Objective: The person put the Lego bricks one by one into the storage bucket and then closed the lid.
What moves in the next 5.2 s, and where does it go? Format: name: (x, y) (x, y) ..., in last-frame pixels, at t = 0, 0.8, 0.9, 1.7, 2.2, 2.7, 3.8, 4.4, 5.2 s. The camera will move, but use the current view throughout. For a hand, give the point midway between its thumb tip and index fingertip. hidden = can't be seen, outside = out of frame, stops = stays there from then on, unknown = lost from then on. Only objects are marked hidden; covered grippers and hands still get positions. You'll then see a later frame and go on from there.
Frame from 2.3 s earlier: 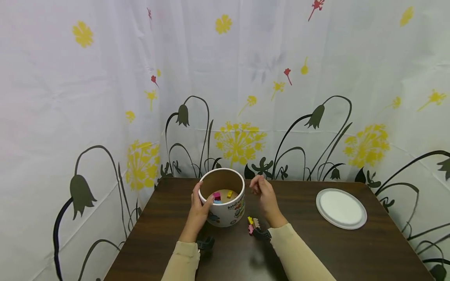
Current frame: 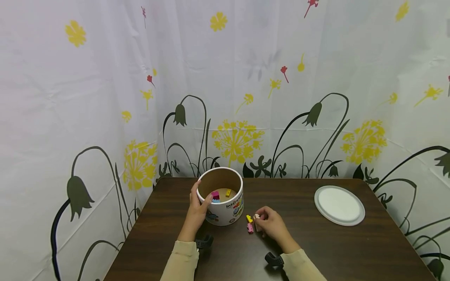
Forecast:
cream white Lego brick: (257, 217) (259, 212) (258, 212) (251, 186) (222, 177) (225, 176) hidden hidden hidden
right hand: (246, 216) (252, 208) (252, 208) (245, 177) (215, 167) (216, 167) (215, 171) (215, 187) (258, 207)

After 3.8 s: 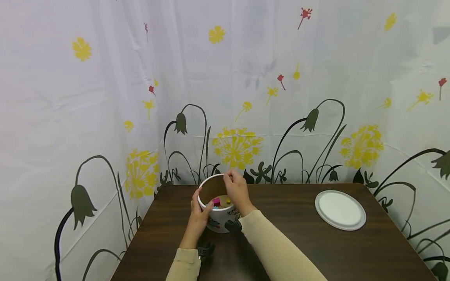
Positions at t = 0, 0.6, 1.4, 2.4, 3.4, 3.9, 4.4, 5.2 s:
light pink Lego brick: (251, 234) (251, 234) (251, 234) (254, 237) (243, 214) (238, 201) (215, 184) hidden
right hand: (215, 176) (216, 192) (259, 212) (242, 237) (251, 220) (230, 197) (207, 181) (208, 178)

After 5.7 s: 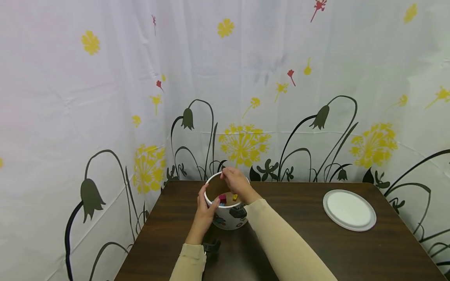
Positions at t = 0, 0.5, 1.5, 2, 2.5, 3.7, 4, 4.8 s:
yellow Lego brick: (256, 222) (256, 222) (256, 222) (256, 222) (258, 224) (238, 170) (231, 177) (229, 183)
right hand: (214, 173) (215, 178) (234, 201) (253, 210) (246, 222) (230, 167) (220, 171) (221, 172)

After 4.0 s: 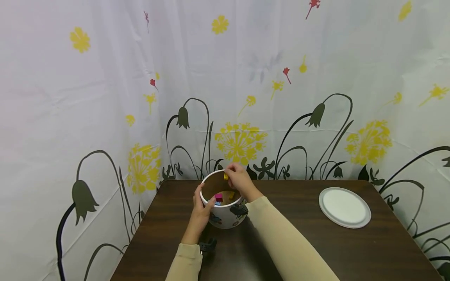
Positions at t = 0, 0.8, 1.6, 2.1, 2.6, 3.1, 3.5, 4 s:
round white bucket lid: (345, 208) (345, 208) (345, 208) (345, 208) (345, 208) (337, 211) (336, 205) (288, 183)
left hand: (201, 189) (201, 189) (202, 189) (195, 184) (295, 199) (308, 203) (303, 193) (264, 170)
right hand: (216, 171) (216, 171) (226, 188) (281, 196) (362, 208) (346, 217) (345, 203) (299, 173)

